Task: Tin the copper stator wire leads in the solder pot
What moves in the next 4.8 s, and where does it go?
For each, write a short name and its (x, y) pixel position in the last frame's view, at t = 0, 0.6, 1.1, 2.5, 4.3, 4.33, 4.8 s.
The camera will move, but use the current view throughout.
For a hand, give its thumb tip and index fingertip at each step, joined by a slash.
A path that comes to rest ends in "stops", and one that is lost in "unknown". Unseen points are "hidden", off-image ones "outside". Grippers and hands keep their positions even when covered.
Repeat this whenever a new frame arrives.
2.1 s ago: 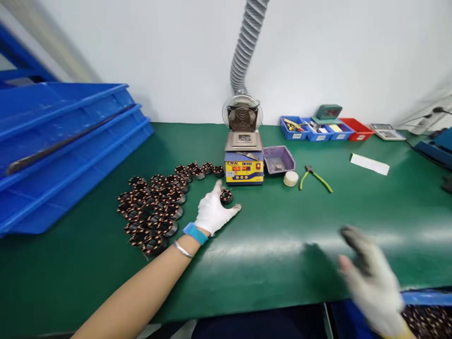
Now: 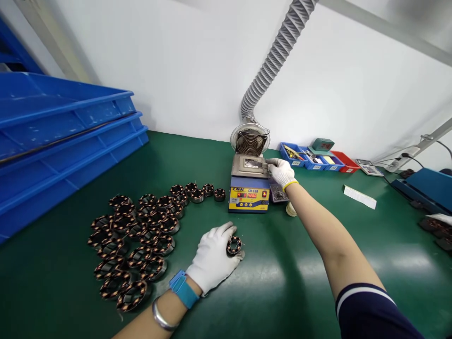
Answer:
flat metal scraper: (262, 164) (257, 161) (257, 163) (261, 162) (252, 161) (250, 161) (260, 161)
right hand: (270, 165)/(266, 162) (266, 164)/(262, 160) (267, 163)/(263, 159) (268, 158)/(267, 158) (253, 151)/(255, 150) (252, 152)/(254, 150) (266, 156)/(266, 157)

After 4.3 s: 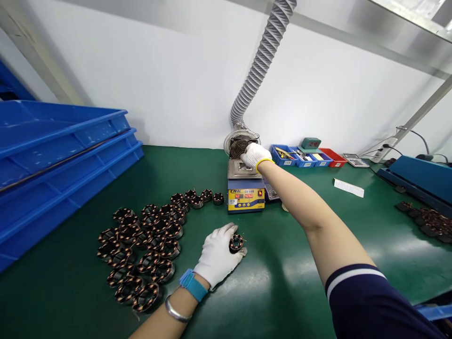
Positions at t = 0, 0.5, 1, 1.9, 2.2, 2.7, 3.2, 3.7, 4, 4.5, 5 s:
copper-wound stator: (237, 244) (237, 243) (237, 243) (236, 243) (236, 243) (232, 240) (239, 242) (238, 240) (242, 238) (247, 234) (248, 233)
flat metal scraper: (244, 164) (253, 163) (265, 172) (285, 187) (282, 183) (248, 184) stops
left hand: (241, 247)/(237, 228) (241, 247)/(238, 228) (241, 247)/(237, 228) (242, 247)/(236, 228) (245, 249)/(236, 234) (245, 244)/(236, 229) (244, 247)/(239, 231) (242, 247)/(237, 224) (242, 247)/(238, 248) (222, 230)/(224, 235) (237, 237)/(233, 239)
right hand: (245, 155)/(246, 154) (259, 157)/(259, 159) unknown

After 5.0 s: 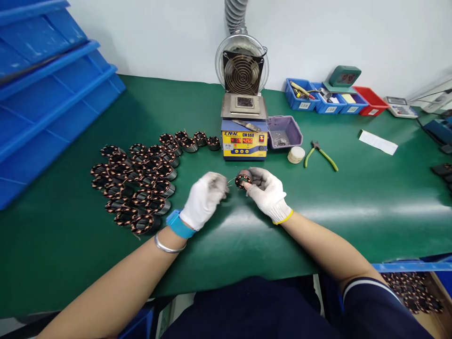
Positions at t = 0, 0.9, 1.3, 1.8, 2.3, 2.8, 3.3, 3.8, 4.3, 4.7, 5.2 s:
copper-wound stator: (243, 180) (245, 178) (251, 81) (245, 73) (230, 112) (213, 154) (227, 151) (256, 83) (253, 90) (254, 86) (256, 100)
copper-wound stator: (167, 173) (167, 173) (167, 173) (167, 173) (167, 173) (167, 173) (167, 173) (174, 171) (195, 169) (211, 168) (215, 171)
left hand: (228, 182)/(225, 185) (206, 182)/(211, 192) (234, 180)/(232, 186) (234, 181)/(234, 186) (235, 181)/(235, 177) (213, 171)/(207, 156) (219, 174)/(212, 156) (215, 172)/(200, 157) (229, 178)/(225, 159) (222, 173)/(208, 157) (220, 174)/(213, 172)
right hand: (243, 184)/(248, 171) (246, 186)/(252, 170) (251, 95)/(254, 74) (248, 83)/(244, 79) unknown

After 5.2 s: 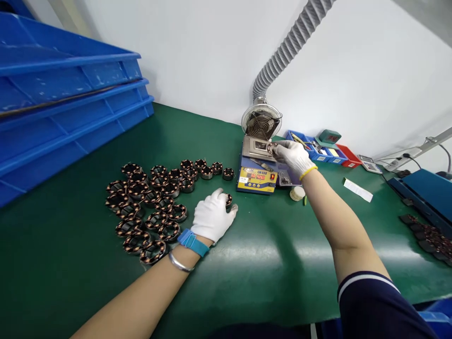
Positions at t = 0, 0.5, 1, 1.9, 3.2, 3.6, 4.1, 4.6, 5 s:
copper-wound stator: (273, 149) (293, 215) stops
copper-wound stator: (226, 201) (236, 212) (240, 216) (253, 208) (273, 135) (266, 134) (265, 131) (231, 195) (252, 177)
left hand: (234, 205)/(227, 202) (240, 217)/(237, 191) (246, 220)/(243, 208) (241, 210)/(236, 219) (245, 213)/(244, 213) (245, 213)/(244, 213) (244, 209)/(242, 202) (232, 204)/(227, 190) (240, 207)/(231, 190)
right hand: (276, 151)/(276, 148) (293, 212)/(292, 205) (247, 215)/(244, 206) (254, 212)/(256, 200) (270, 140)/(272, 130) (264, 144)/(264, 132) (263, 140)/(265, 131) unknown

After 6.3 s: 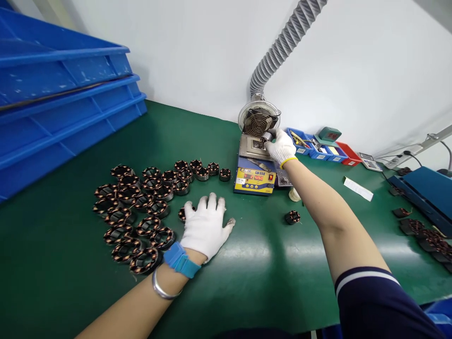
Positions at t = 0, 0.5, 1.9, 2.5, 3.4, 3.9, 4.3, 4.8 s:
copper-wound stator: (269, 137) (296, 167) (303, 220) stops
copper-wound stator: (184, 216) hidden (238, 226) (248, 221) (252, 220) (253, 219) (258, 215) (275, 132)
left hand: (231, 218)/(224, 200) (224, 212)/(215, 205) (247, 230)/(247, 213) (247, 228)/(243, 233) (251, 230)/(243, 242) (249, 231)/(239, 241) (237, 212)/(238, 224) (241, 213)/(239, 219)
right hand: (267, 142)/(269, 133) (298, 167)/(293, 162) (245, 227)/(241, 212) (250, 224)/(252, 207) (255, 226)/(256, 209) (256, 228)/(257, 209) (260, 224)/(262, 205) (272, 143)/(272, 129)

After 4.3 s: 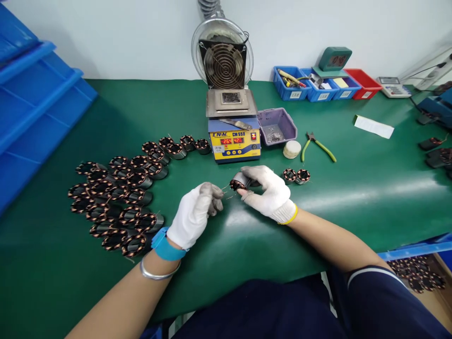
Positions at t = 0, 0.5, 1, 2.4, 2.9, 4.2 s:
copper-wound stator: (239, 183) (240, 66) (235, 74) (226, 129) (243, 88) (279, 111)
copper-wound stator: (159, 170) (159, 170) (159, 170) (159, 170) (160, 171) (203, 174)
left hand: (208, 184)/(221, 196) (218, 184)/(222, 191) (221, 186)/(226, 191) (206, 173)/(179, 153) (203, 172)/(173, 154) (218, 180)/(208, 173)
right hand: (242, 191)/(240, 170) (242, 86)/(237, 63) (239, 90)/(233, 77) (224, 128)/(227, 119) (240, 86)/(247, 83) (280, 110)/(278, 108)

